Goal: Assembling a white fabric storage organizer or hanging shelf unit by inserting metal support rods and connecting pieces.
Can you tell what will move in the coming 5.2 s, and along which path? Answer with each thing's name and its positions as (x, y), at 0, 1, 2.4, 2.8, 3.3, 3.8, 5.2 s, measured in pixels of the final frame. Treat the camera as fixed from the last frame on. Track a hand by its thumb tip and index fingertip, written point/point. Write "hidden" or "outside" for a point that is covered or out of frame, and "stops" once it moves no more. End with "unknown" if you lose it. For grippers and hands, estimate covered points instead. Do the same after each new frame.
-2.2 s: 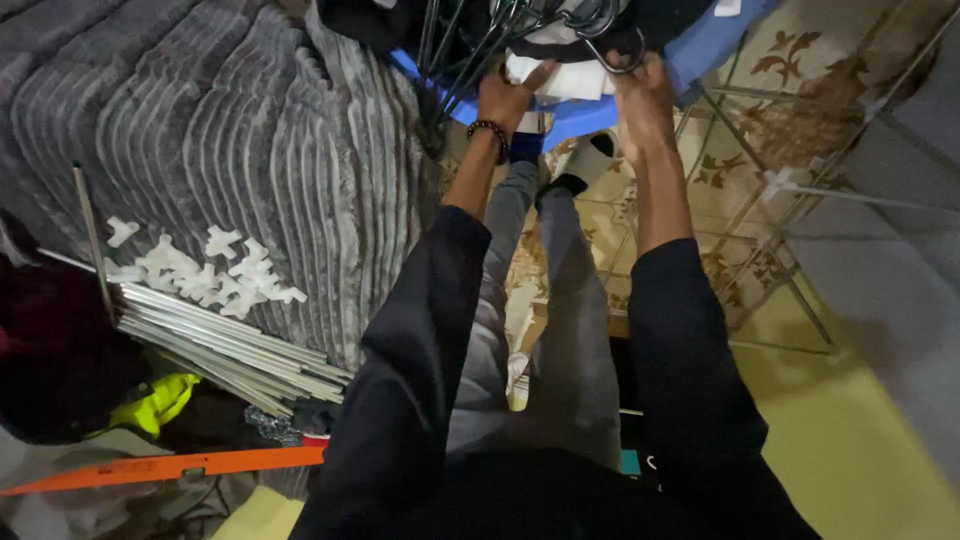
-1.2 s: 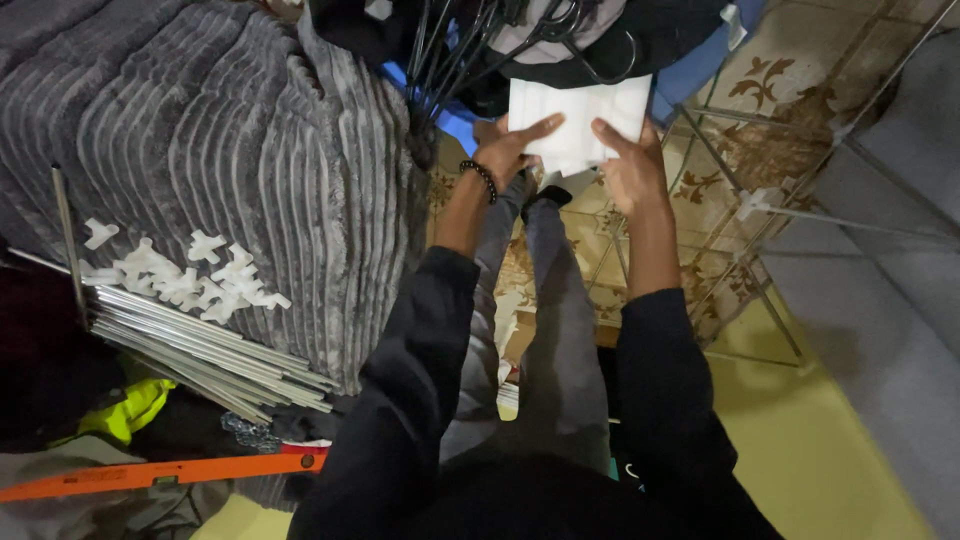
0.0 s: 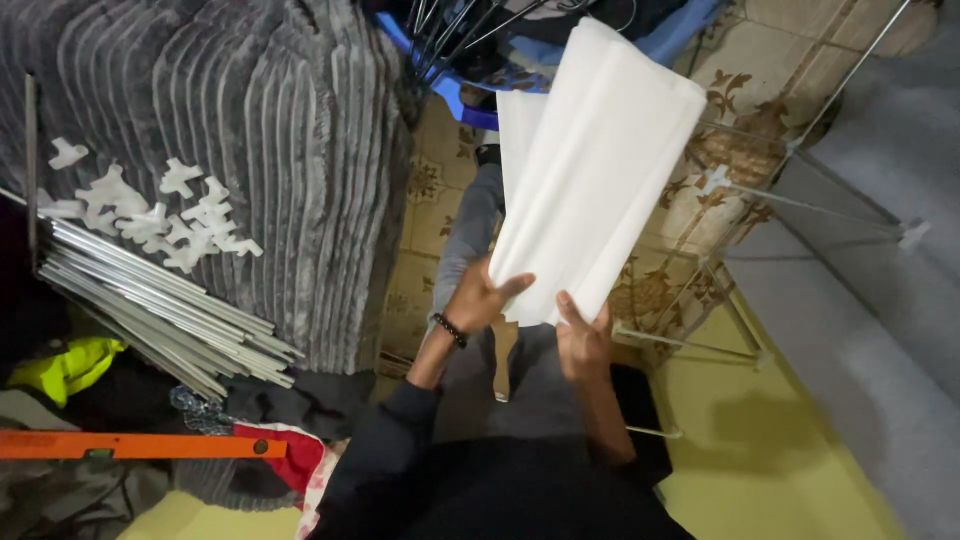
stack of folded white fabric panels: (588, 172) (508, 31) (532, 0) (499, 10) stops
white fabric shelf panel: hidden hidden (374, 59) (371, 113) (297, 373) outside (147, 539)
left hand: (531, 279)/(528, 258) (526, 76)/(468, 30) (388, 210)/(410, 202) (381, 250)/(411, 245) (336, 455)/(365, 416) outside (262, 357)/(255, 366)
right hand: (561, 296)/(573, 270) (547, 102)/(568, 82) (521, 113)/(545, 80) (493, 177)/(514, 148) (454, 447)/(465, 371) outside outside

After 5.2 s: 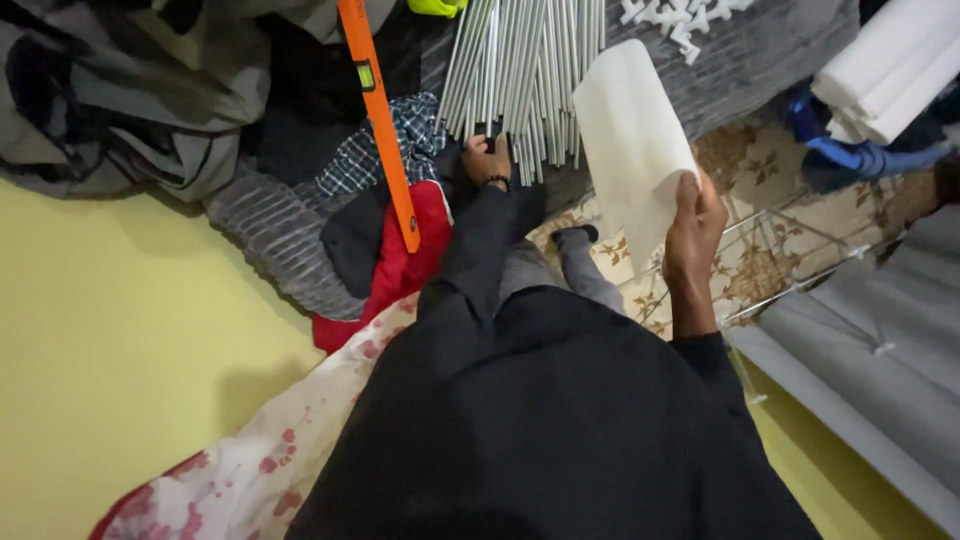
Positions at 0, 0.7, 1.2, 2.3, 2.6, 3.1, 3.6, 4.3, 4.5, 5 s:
white fabric shelf panel: (633, 143) (640, 172) (684, 174) (803, 315) (793, 366) (741, 311) (749, 324) (804, 338) (798, 322) (809, 339)
silver metal rod: (492, 75) (527, 89) (563, 117) (723, 303) (757, 288) (890, 283) (952, 347) (935, 471) (930, 470) (928, 476)
left hand: (503, 132)/(482, 135) (530, 160)/(533, 172) (593, 203)/(598, 214) (746, 346)/(746, 350) (777, 354)/(765, 347) (766, 379)/(760, 359) (770, 370)/(759, 355) (816, 341)/(804, 319) (815, 343)/(803, 322) (818, 350)/(805, 327)
right hand: (688, 176)/(675, 163) (711, 186)/(694, 169) (758, 209)/(746, 180) (800, 357)/(786, 345) (811, 394)/(794, 375) (786, 388)/(794, 359) (825, 388)/(796, 365) (879, 430)/(860, 412) (875, 427)/(858, 409) (880, 437)/(860, 415)

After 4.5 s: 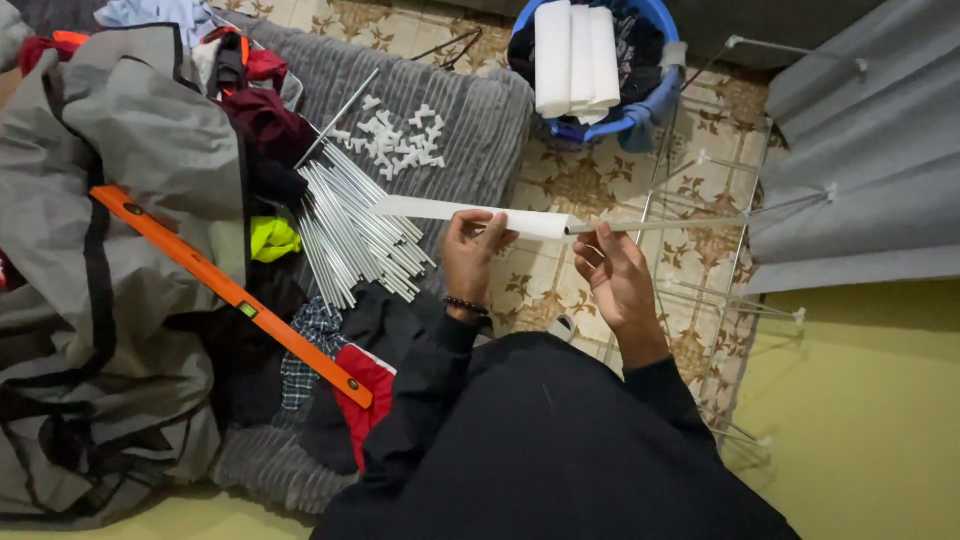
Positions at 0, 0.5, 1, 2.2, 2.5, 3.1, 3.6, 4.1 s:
white fabric shelf panel: (480, 218) (501, 220) (499, 225) (520, 229) (453, 230) (450, 213) (487, 226) (477, 220)
silver metal rod: (675, 224) (674, 229) (668, 237) (646, 251) (644, 237) (585, 237) (498, 229) (485, 214)
left hand: (500, 219)/(491, 216) (505, 221)/(496, 217) (508, 227)/(499, 224) (498, 227)/(490, 221) (508, 224)/(506, 221) (523, 225)/(526, 223) (532, 232)/(535, 232) (525, 219)/(527, 218)
right hand: (609, 232)/(599, 232) (613, 234)/(598, 233) (607, 242)/(594, 241) (625, 241)/(603, 234) (648, 234)/(631, 231) (631, 239)/(611, 240) (574, 249)/(566, 245) (589, 242)/(573, 251)

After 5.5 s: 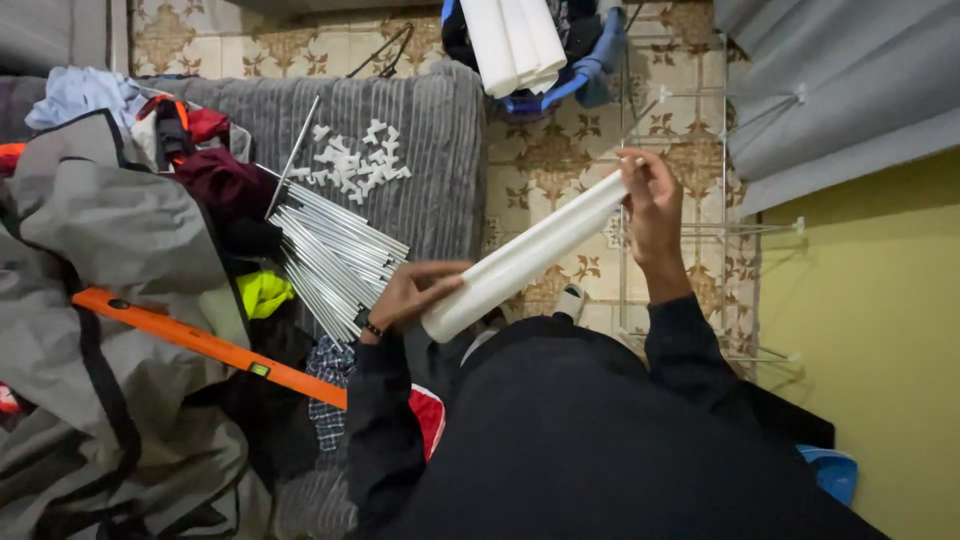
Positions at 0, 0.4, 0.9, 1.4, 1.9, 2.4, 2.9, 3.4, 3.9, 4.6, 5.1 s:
white fabric shelf panel: (525, 255) (544, 237) (547, 214) (584, 195) (591, 193) (628, 145) (611, 186) (576, 246) (648, 309) (733, 330) (698, 303)
silver metal rod: (533, 237) (546, 208) (548, 202) (587, 199) (599, 202) (603, 143) (637, 183) (564, 239) (652, 296) (747, 315) (702, 293)
left hand: (461, 287)/(471, 271) (438, 234)/(437, 222) (438, 221)/(433, 206) (465, 257)/(464, 257) (473, 242)/(472, 225) (539, 257)/(538, 245) (559, 245)/(560, 239) (491, 183)/(487, 160) (614, 234)/(608, 227) (677, 232)/(673, 214) (656, 233)/(647, 219)
right hand: (628, 165)/(621, 151) (675, 171)/(667, 171) (677, 175)/(666, 181) (686, 172)/(695, 157) (693, 162)/(699, 151) (553, 215)/(558, 208) (625, 264)/(634, 252) (620, 299)/(611, 273) (684, 361)/(680, 335) (830, 397)/(815, 391) (776, 366)/(740, 377)

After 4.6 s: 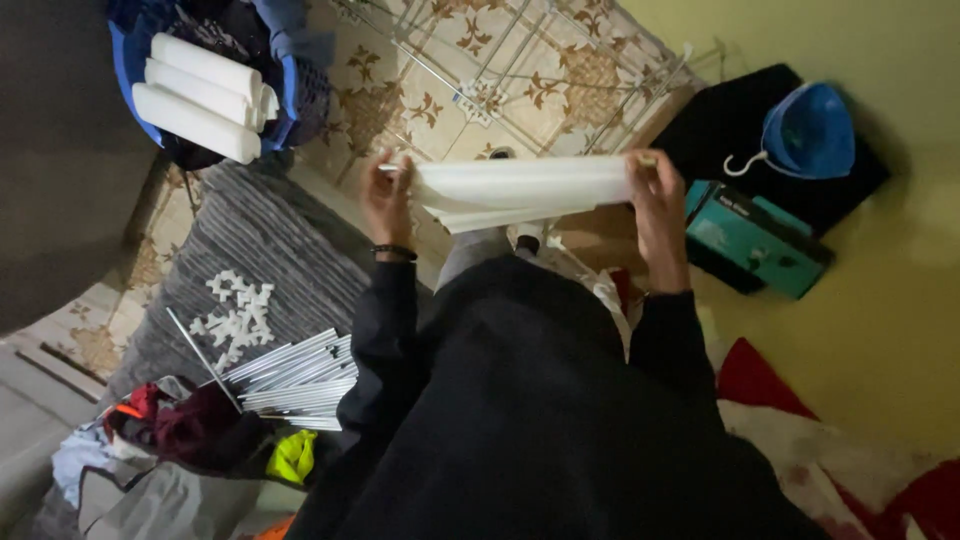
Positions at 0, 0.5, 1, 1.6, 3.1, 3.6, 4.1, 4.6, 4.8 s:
white fabric shelf panel: (518, 189) (519, 155) (549, 174) (552, 158) (571, 116) (572, 111) (567, 110) (564, 98) (566, 98)
silver metal rod: (513, 165) (515, 143) (563, 164) (573, 147) (575, 91) (575, 90) (572, 95) (570, 84) (574, 86)
left hand: (402, 165)/(386, 152) (439, 136)/(428, 129) (461, 118)/(448, 114) (467, 97)/(465, 93) (510, 22)/(502, 11) (502, 22)/(502, 10) (499, 34)/(503, 25) stops
right hand: (627, 164)/(625, 161) (611, 145)/(607, 174) (633, 193)/(643, 194) (594, 190)/(618, 194) (625, 139)/(631, 148) (630, 130)/(629, 135) (632, 132)/(620, 138) (624, 111)/(609, 129) (611, 113)/(596, 127)

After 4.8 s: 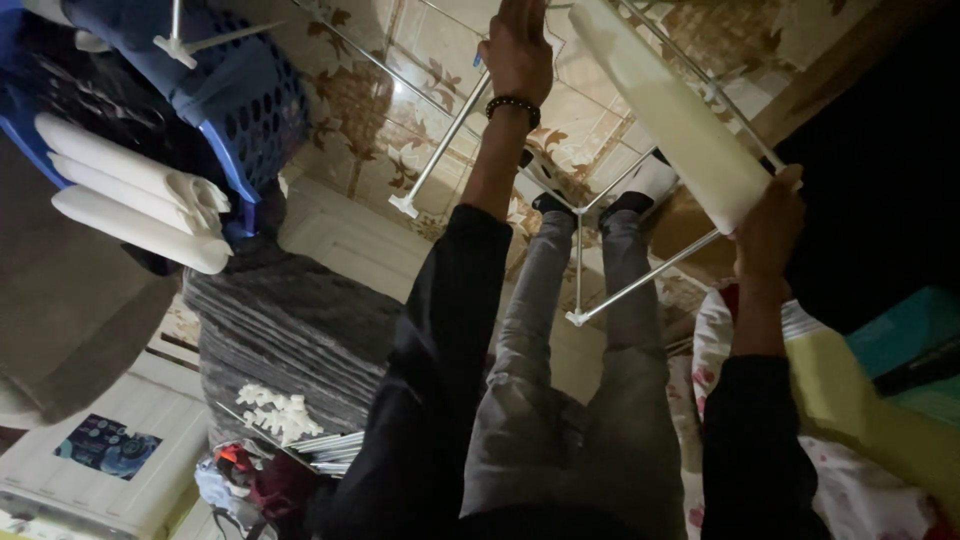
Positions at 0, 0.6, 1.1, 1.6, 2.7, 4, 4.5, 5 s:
white fabric shelf panel: (667, 117) (690, 119) (702, 89) (752, 127) (692, 101) (719, 110) (705, 99) (746, 51)
silver metal rod: (687, 90) (716, 104) (737, 154) (771, 159) (760, 150) (730, 111) (719, 103) (797, 48)
left hand: (535, 13)/outside (647, 120)/(646, 77) (759, 164)/(757, 154) (764, 145)/(758, 134) (761, 147)/(763, 151) unknown
right hand: (765, 165)/(727, 171) (806, 188)/(765, 195) (784, 181)/(786, 159) (800, 190)/(790, 168) (796, 186)/(786, 178) (793, 164)/(761, 174) (785, 154)/(754, 175) (846, 81)/(856, 59)

